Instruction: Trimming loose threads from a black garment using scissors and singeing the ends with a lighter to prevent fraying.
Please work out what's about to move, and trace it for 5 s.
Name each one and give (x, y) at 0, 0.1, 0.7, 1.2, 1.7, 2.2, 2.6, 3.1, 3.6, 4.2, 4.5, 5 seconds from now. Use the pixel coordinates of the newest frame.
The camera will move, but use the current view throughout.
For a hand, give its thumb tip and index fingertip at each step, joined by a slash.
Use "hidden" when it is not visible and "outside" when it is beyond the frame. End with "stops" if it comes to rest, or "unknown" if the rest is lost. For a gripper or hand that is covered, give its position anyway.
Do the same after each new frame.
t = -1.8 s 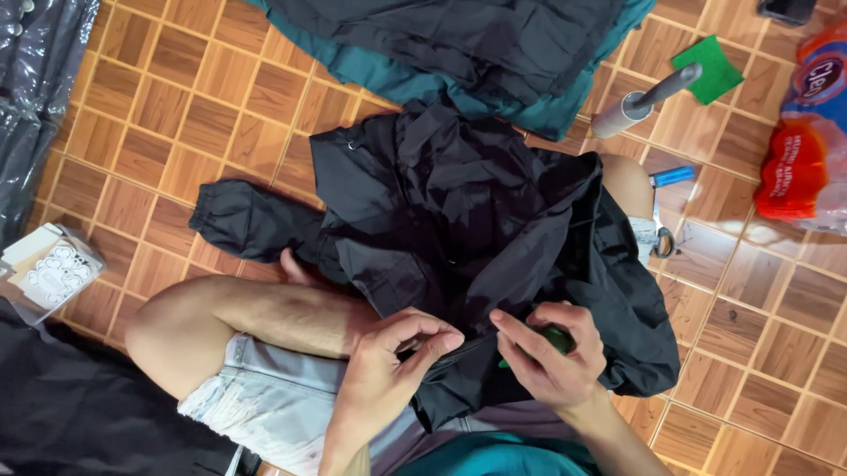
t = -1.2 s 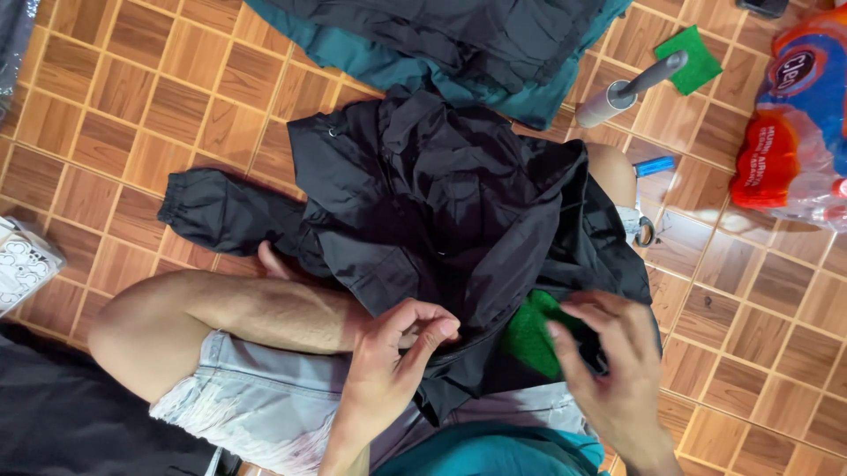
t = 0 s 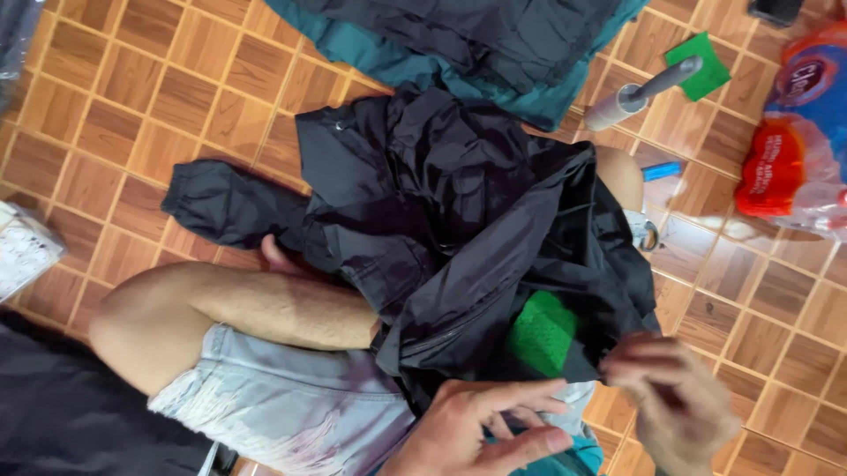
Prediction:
black jacket: (470, 238) (470, 238) (480, 250) (477, 255) stops
small dark lighter: (470, 412) (476, 419) (370, 347) hidden hidden hidden (352, 378) hidden hidden hidden hidden hidden
left hand: (555, 447)/(559, 391) (535, 425)/(532, 382) (418, 341)/(399, 324) (388, 336)/(385, 340) (393, 347)/(389, 347) (420, 368)/(383, 325) (382, 353)/(369, 324) (377, 334)/(381, 359) (378, 332)/(380, 353) (361, 338)/(357, 356) (365, 341)/(365, 357) (374, 341)/(388, 328)
right hand: (615, 373)/(622, 370) (672, 330)/(680, 338) (702, 327)/(704, 308) (711, 285)/(716, 270) (451, 333)/(448, 330) (462, 330)/(463, 339) (466, 329)/(469, 335) (484, 330)/(490, 320) (483, 330)/(488, 323) (526, 351)/(555, 294) (572, 345)/(583, 335) outside

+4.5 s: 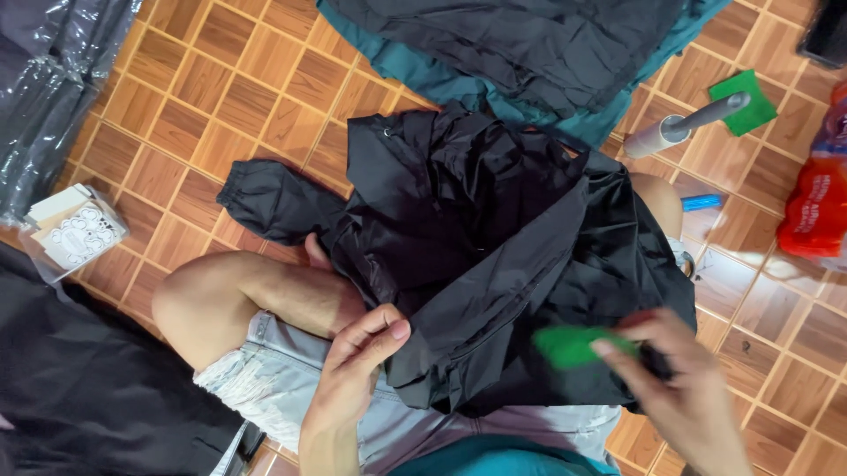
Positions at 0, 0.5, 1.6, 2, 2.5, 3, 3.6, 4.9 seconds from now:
green scouring pad: (577, 346) hidden (404, 427) (519, 448) (550, 378) (568, 359) (596, 364) (551, 379)
left hand: (402, 330)/(402, 345) (409, 332)/(422, 322) (419, 324)/(436, 335) (399, 321)/(420, 332) (426, 360)/(440, 308) (453, 333)/(452, 306) (439, 323)/(438, 330) (395, 310)/(402, 312)
right hand: (603, 352)/(616, 342) (434, 475)/(398, 466) (452, 395)/(415, 417) (504, 436)/(497, 419) (514, 338)/(518, 340) (532, 327)/(548, 327) (577, 321)/(597, 310) (496, 354)/(502, 364)

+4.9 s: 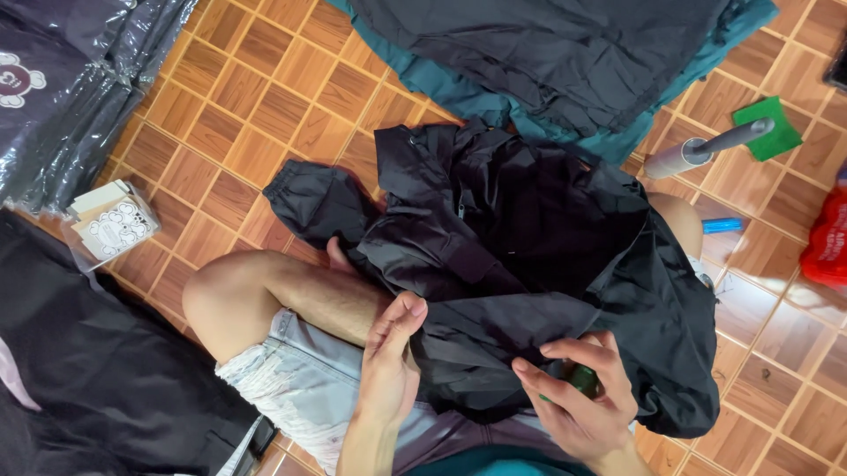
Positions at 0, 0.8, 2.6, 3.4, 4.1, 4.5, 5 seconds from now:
green scouring pad: (576, 379) (594, 370) hidden (578, 286) (642, 259) (634, 237) (631, 214)
left hand: (417, 312)/(424, 315) (400, 318)/(410, 304) (410, 320)/(414, 312) (389, 350)/(384, 335) (330, 330)/(329, 328) (336, 300)/(338, 275) (342, 322)/(331, 265)
right hand: (516, 361)/(522, 371) (554, 350)/(597, 338) (480, 472)/(436, 437) (560, 297)/(564, 274) (636, 255)/(646, 248) (622, 237)/(637, 206) (622, 222)/(626, 162)

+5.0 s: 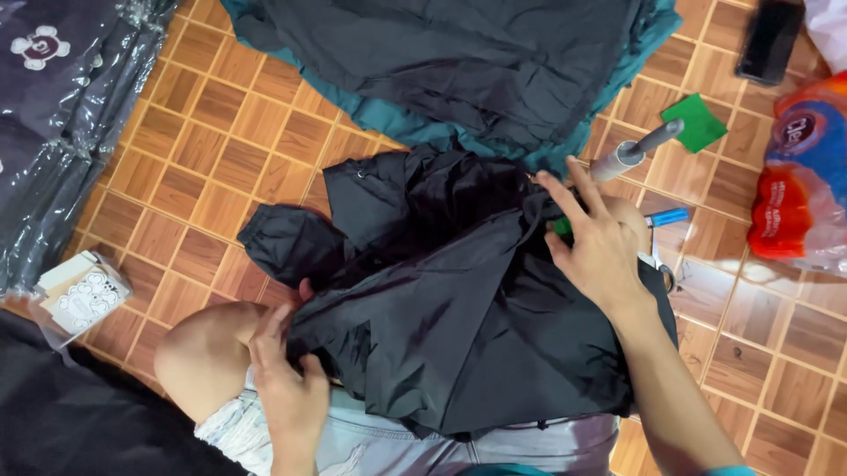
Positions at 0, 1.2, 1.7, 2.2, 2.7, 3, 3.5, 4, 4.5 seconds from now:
green scouring pad: (562, 227) (546, 282) (563, 297) (575, 308) (597, 292) (595, 295) (583, 293) (570, 304) (581, 328)
small dark lighter: hidden (349, 329) (352, 345) (355, 362) (359, 382) (317, 384) (358, 359) hidden hidden
left hand: (305, 364)/(288, 310) (379, 316)/(370, 317) (427, 327)/(424, 308) (541, 330)/(508, 319) (404, 357)/(397, 366) (362, 362)/(342, 364) (395, 346)/(388, 334) (389, 340)/(388, 340) (382, 339)/(390, 343)
right hand: (558, 235)/(549, 182) (523, 269)/(525, 268) (525, 301)/(521, 287) (533, 305)/(535, 290) (554, 283)/(562, 270) (551, 286)/(555, 268) (546, 304)/(537, 292) (532, 301)/(532, 299) (535, 295)/(533, 299)

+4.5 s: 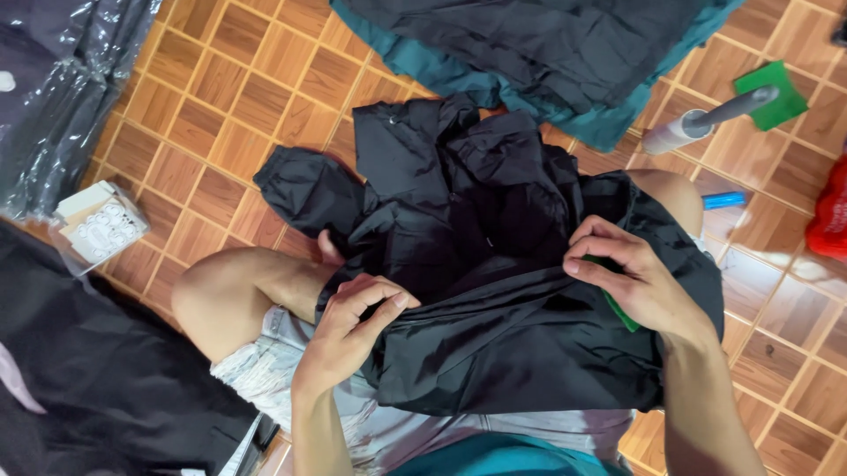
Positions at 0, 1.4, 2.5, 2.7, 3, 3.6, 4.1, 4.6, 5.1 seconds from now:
green scouring pad: (618, 307) (584, 347) (438, 377) (414, 366) (428, 370) (615, 324) (623, 295) (434, 260) (430, 256)
left hand: (403, 300)/(411, 304) (396, 332)/(409, 328) (388, 348)/(379, 341) (391, 361)/(383, 349) (381, 341)/(379, 315) (374, 334)/(369, 320) (402, 305)/(379, 291) (378, 225)/(380, 236) (367, 216)/(369, 230)
right hand: (570, 267)/(568, 271) (572, 286)/(564, 287) (414, 353)/(401, 327) (398, 345)/(385, 327) (398, 343)/(406, 339) (599, 273)/(610, 272) (622, 294)/(653, 248) (445, 285)/(411, 259) (431, 328)/(396, 294)

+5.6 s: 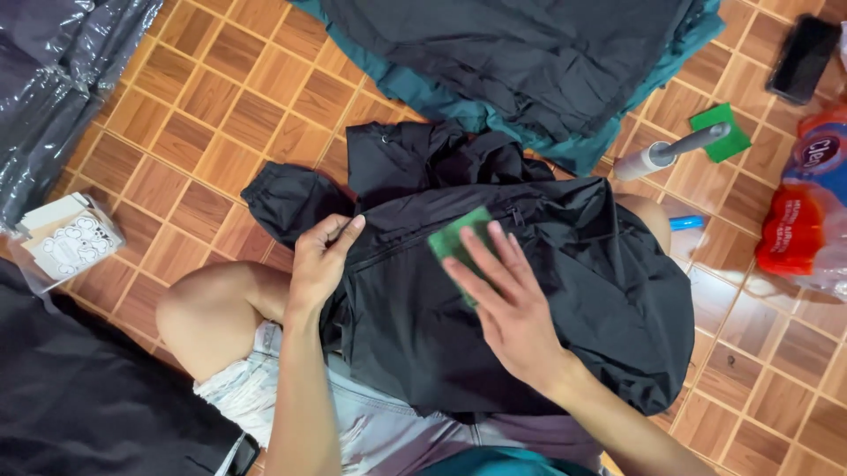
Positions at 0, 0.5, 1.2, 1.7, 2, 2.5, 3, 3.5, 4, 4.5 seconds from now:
black jacket: (503, 278) (506, 273) (497, 272) (504, 270) (506, 260) (492, 227) (466, 213) (468, 212) (465, 257) (474, 282)
green scouring pad: (463, 246) (547, 312) (602, 224) (597, 224) (594, 219) (591, 213) (588, 206) (604, 298) (731, 348) (659, 385)
small dark lighter: hidden hidden hidden (316, 269) (287, 240) (249, 201) (350, 278) (293, 347) hidden hidden
left hand: (358, 224)/(359, 238) (348, 212)/(347, 221) (382, 270)/(378, 249) (345, 273)/(367, 254) (310, 252)/(315, 244) (274, 190)/(263, 195) (387, 273)/(354, 261) (314, 339)/(306, 330) (212, 414)/(212, 408) (312, 467)/(307, 444)
right hand: (468, 315)/(437, 283) (544, 310)/(530, 296) (562, 217)/(563, 142) (585, 211)/(578, 191) (615, 175)/(615, 166) (594, 104)/(612, 60) (547, 184)/(570, 169) (600, 306)/(584, 272) (725, 347)/(707, 319) (628, 424)/(630, 365)

